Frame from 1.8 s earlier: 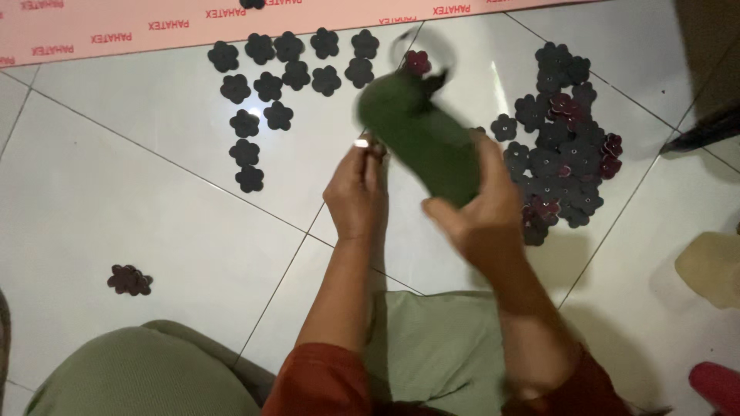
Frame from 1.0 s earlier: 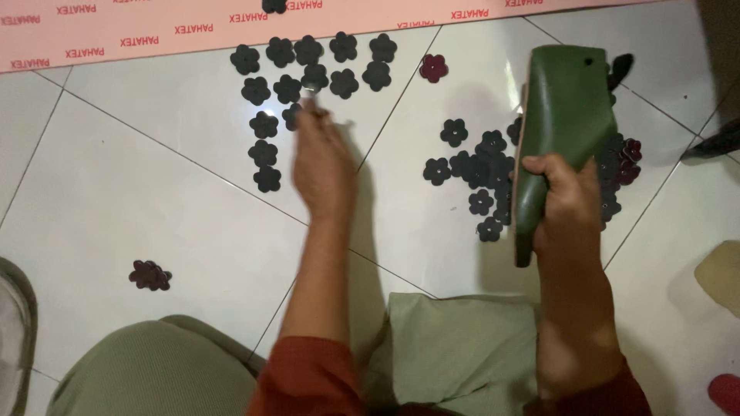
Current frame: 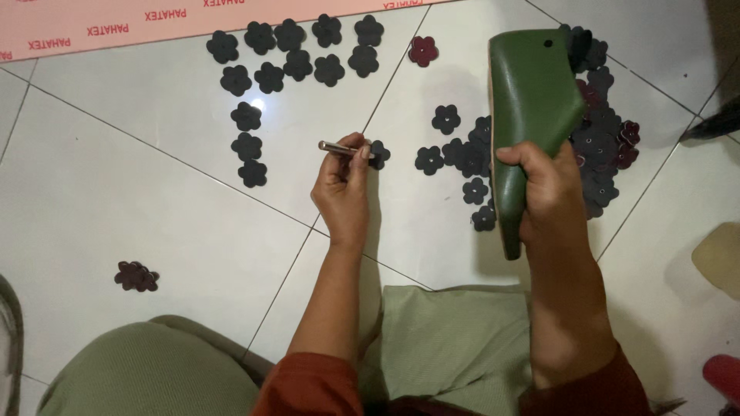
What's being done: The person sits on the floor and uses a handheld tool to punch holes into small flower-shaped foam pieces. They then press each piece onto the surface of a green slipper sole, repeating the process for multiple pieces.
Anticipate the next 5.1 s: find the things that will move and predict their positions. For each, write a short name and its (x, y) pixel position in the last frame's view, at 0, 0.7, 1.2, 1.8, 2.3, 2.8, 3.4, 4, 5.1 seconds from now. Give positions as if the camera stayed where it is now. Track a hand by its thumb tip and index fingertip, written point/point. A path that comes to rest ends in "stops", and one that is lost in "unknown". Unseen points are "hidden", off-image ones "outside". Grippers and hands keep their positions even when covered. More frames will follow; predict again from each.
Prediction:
green shoe last: (530, 125) (524, 126) (505, 119) (478, 131) (511, 125) (548, 121) (521, 124) (515, 127) (510, 126)
metal hole punch: (345, 150) (350, 149) (377, 152) (381, 146) (324, 155) (386, 135) (363, 156) (337, 156) (355, 157)
black flower piece: (252, 173) (252, 173) (252, 173) (252, 173) (252, 173) (252, 173) (316, 168) (378, 163) (381, 160)
left hand: (365, 148)/(359, 134) (371, 147)/(367, 135) (383, 155)/(382, 141) (384, 154)/(382, 141) (345, 149)/(347, 139) (397, 154)/(400, 150) (352, 170)/(349, 152) (360, 156)/(352, 141) (375, 158)/(372, 146)
right hand: (509, 153)/(519, 123) (506, 153)/(514, 125) (481, 168)/(519, 109) (445, 200)/(480, 139) (489, 170)/(512, 122) (520, 146)/(544, 110) (502, 149)/(520, 122) (500, 149)/(504, 122) (497, 153)/(501, 127)

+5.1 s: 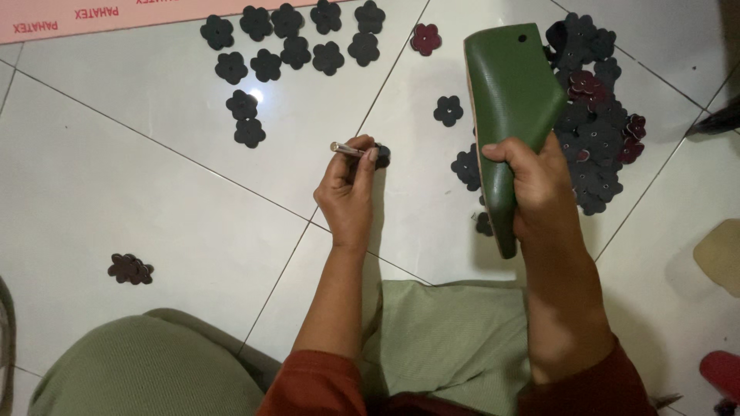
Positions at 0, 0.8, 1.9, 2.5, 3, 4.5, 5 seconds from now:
green shoe last: (510, 121) (530, 146) (582, 97) (534, 113) (522, 112) (479, 116) (472, 124)
metal hole punch: (351, 151) (379, 148) (470, 156) (193, 146) (194, 138) (409, 126) (413, 131)
black flower piece: (378, 155) hidden (477, 168) (450, 174) stops
left hand: (372, 152)/(369, 140) (383, 157)/(381, 143) (465, 175)/(464, 156) (215, 127)/(211, 123) (213, 122)/(209, 118) (410, 131)/(404, 113) (415, 130)/(411, 114)
right hand: (496, 150)/(501, 122) (433, 214)/(468, 154) (538, 134)/(599, 94) (505, 142)/(537, 104) (498, 140)/(526, 107) (457, 171)/(505, 113) (459, 188)/(514, 126)

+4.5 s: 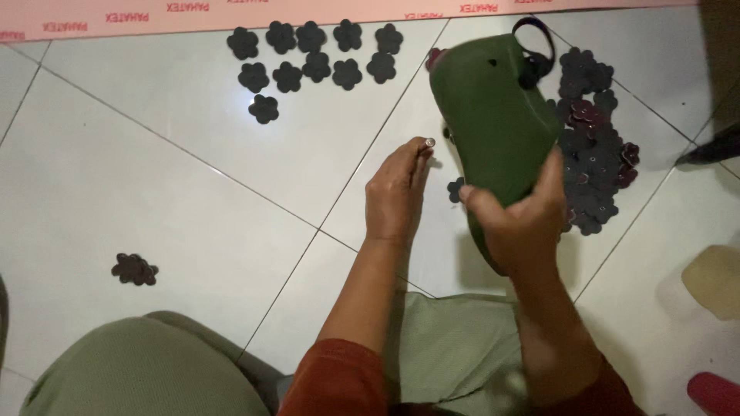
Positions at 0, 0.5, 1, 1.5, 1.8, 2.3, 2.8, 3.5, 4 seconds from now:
green shoe last: (497, 139) (494, 146) (527, 148) (535, 148) (479, 150) (450, 173) (501, 162) (560, 149) (473, 100)
metal hole punch: (429, 144) (432, 149) (370, 146) (401, 140) (404, 173) (409, 225) (422, 210) (426, 205) (392, 204)
left hand: (430, 148)/(425, 131) (435, 148)/(432, 133) (392, 145)/(393, 141) (425, 156)/(401, 163) (466, 162)/(454, 165) (423, 227)/(409, 228) (429, 213)/(416, 221) (426, 204)/(415, 209) (390, 198)/(379, 208)
right hand: (475, 189)/(522, 137) (478, 205)/(533, 149) (501, 193)/(532, 142) (516, 174)/(537, 144) (482, 186)/(503, 148) (480, 215)/(507, 166) (507, 184)/(531, 162) (519, 166)/(576, 140) (447, 121)/(504, 79)

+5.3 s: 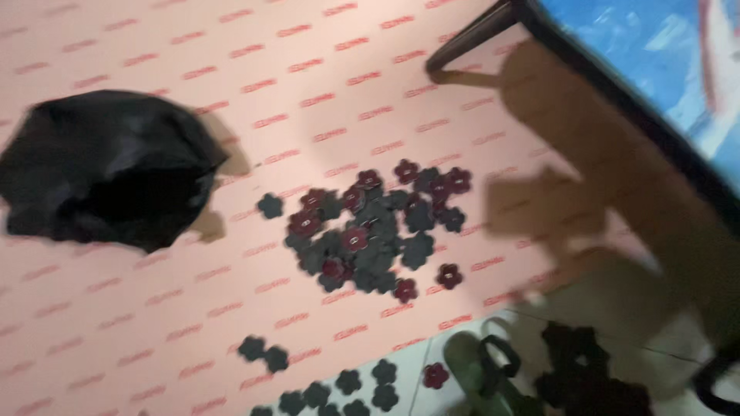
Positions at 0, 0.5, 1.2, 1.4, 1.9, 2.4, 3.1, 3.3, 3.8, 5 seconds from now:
green shoe last: (486, 387) outside stops
left hand: (362, 350)/(351, 348) (314, 298)/(300, 298) outside outside outside outside outside outside outside outside
right hand: (593, 408)/(651, 383) (621, 415)/(677, 388) outside outside outside outside outside outside outside outside

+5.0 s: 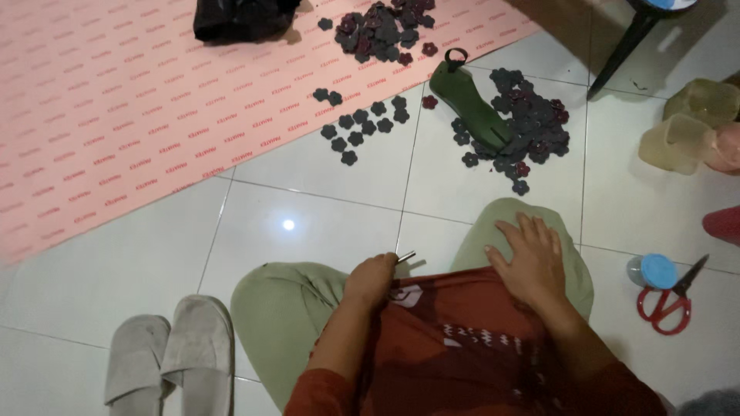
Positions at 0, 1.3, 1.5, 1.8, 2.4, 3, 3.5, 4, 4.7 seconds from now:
green shoe last: (471, 110) (460, 96) (469, 101) (472, 101) (454, 160) (461, 146) (437, 131) (382, 145) (444, 157)
metal hole punch: (405, 258) (325, 145) (327, 149) (329, 148) (330, 149) (345, 147) (353, 145) (337, 143) (316, 140)
black flower piece: (348, 157) (348, 153) (350, 158) (349, 155) (350, 155) (350, 150) hidden hidden (368, 150)
left hand: (391, 268)/(395, 261) (337, 145)/(333, 142) (340, 152)/(336, 149) (340, 150)/(336, 146) (342, 151)/(338, 147) (350, 151)/(348, 147) (351, 148)/(352, 144) (350, 148)/(350, 140) (327, 137)/(325, 133)
right hand: (480, 244)/(494, 213) (456, 109)/(488, 87) (459, 128)/(489, 94) (469, 135)/(486, 104) (443, 187)/(459, 187) (452, 168)/(455, 177) (397, 177)/(402, 133) (381, 174)/(392, 143) (437, 187)/(460, 157)

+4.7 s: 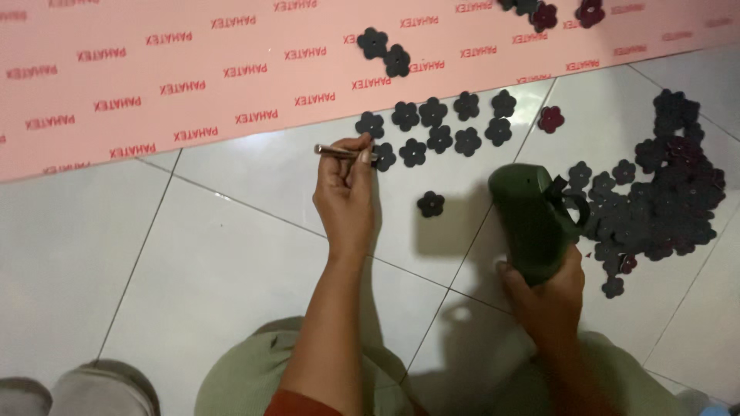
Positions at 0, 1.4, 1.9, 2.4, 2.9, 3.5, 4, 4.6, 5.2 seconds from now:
green shoe last: (532, 225) (519, 222) (518, 222) (507, 221) (467, 196) (533, 189) (517, 194) (517, 194) (563, 180)
metal hole punch: (343, 153) (362, 138) (366, 141) (384, 147) (397, 147) (346, 121) (339, 107) (346, 111) (380, 112)
left hand: (366, 155)/(363, 144) (380, 151)/(375, 138) (385, 152)/(378, 145) (393, 155)/(389, 145) (398, 153)/(395, 139) (373, 130)/(371, 123) (364, 116)/(360, 106) (367, 119)/(364, 109) (384, 122)/(378, 107)
right hand: (506, 268)/(557, 236) (493, 265)/(554, 235) (492, 266)/(556, 236) (490, 270)/(531, 238) (464, 260)/(512, 207) (488, 247)/(523, 222) (491, 244)/(552, 208) (490, 242)/(552, 207) (505, 252)/(515, 238)

